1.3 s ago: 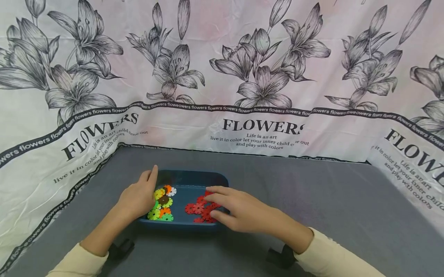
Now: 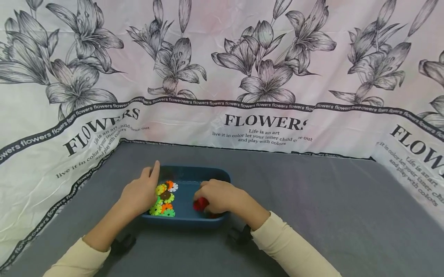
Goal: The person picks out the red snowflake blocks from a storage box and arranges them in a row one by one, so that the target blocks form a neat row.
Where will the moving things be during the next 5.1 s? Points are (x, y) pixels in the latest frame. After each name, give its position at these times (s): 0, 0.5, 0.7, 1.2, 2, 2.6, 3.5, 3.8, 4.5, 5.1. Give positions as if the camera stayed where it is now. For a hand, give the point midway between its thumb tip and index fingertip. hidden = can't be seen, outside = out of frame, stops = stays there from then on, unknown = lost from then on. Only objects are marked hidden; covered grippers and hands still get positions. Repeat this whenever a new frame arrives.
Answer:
red snowflake block: hidden hidden hidden (212, 190) (240, 179) (236, 183) stops
right hand: (203, 207) (211, 203) (215, 199) (216, 189) (240, 176) (240, 182) (208, 182) (202, 212) (213, 217) (215, 220)

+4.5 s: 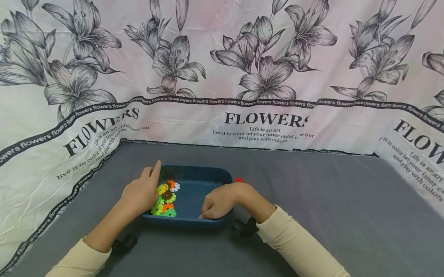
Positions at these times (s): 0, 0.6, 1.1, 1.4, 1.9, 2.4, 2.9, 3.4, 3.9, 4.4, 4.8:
red snowflake block: hidden hidden hidden hidden (210, 190) (210, 180) (221, 174) (241, 171) (248, 182) stops
right hand: (214, 216) (217, 219) (212, 203) (213, 194) (213, 190) (214, 181) (224, 173) (244, 170) (252, 180) stops

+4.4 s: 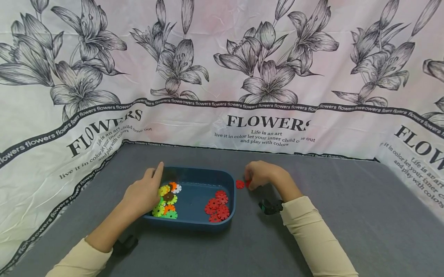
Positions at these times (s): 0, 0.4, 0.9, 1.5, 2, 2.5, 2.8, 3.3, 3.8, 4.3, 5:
right hand: (253, 185) (252, 184) (252, 185) (251, 186) (251, 185) (230, 171) (208, 207) (213, 216) (206, 222) (219, 209) (208, 200)

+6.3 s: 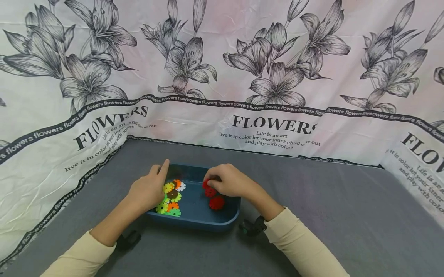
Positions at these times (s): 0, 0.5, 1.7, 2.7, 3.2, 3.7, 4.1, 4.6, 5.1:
red snowflake block: (207, 185) (219, 178) (263, 180) (263, 187) stops
right hand: (210, 184) (223, 175) (269, 178) (267, 187) (266, 187) (253, 168) (212, 190) (209, 204) (207, 207)

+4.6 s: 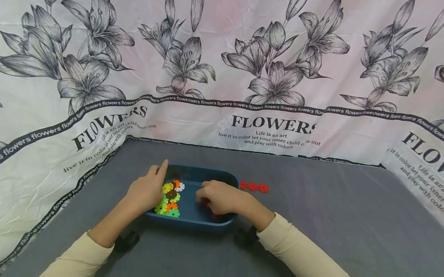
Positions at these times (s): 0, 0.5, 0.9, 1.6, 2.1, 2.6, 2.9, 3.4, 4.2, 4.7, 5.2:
red snowflake block: hidden (206, 210) (210, 201) (235, 183) (251, 179) (269, 181) (272, 187) stops
right hand: (208, 205) (206, 208) (212, 198) (240, 180) (255, 177) (273, 179) (275, 184) (275, 187) (274, 189) (246, 183) (208, 222)

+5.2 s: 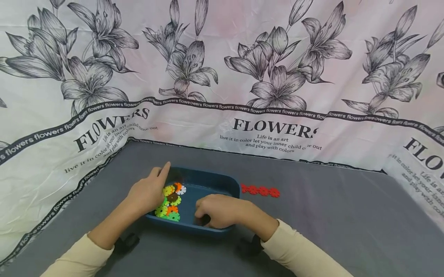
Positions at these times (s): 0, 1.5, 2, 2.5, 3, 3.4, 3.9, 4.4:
red snowflake block: hidden hidden hidden hidden hidden (221, 193) (231, 188) (254, 187)
right hand: (209, 226) (216, 203) (220, 201) (225, 197) (222, 192) (225, 188) (236, 185) (260, 184)

